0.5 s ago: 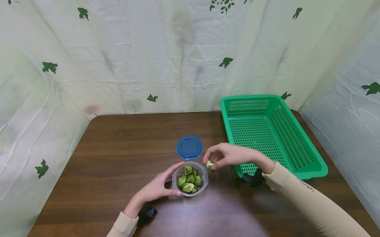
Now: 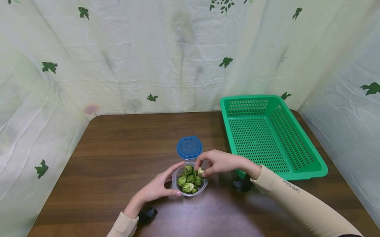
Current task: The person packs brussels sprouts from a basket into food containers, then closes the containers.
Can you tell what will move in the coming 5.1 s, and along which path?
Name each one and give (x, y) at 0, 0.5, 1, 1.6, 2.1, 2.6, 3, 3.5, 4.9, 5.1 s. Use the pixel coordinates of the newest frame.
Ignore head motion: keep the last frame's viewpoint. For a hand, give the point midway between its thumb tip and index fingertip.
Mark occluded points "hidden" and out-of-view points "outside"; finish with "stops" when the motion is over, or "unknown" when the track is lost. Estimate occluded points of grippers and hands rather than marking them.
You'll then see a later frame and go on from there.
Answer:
right hand: (194, 173) (193, 174) (191, 162) (190, 154) (190, 151) (195, 146) (195, 145) (194, 145) (195, 143) (195, 142)

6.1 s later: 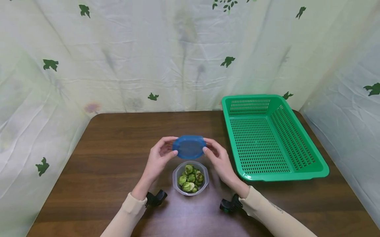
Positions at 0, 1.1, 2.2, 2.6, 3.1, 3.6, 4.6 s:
blue plastic container lid: (189, 147) (190, 155) (190, 170) (190, 177) stops
left hand: (173, 145) (177, 157) (179, 170) (178, 175) stops
right hand: (196, 143) (197, 150) (195, 159) (194, 165) stops

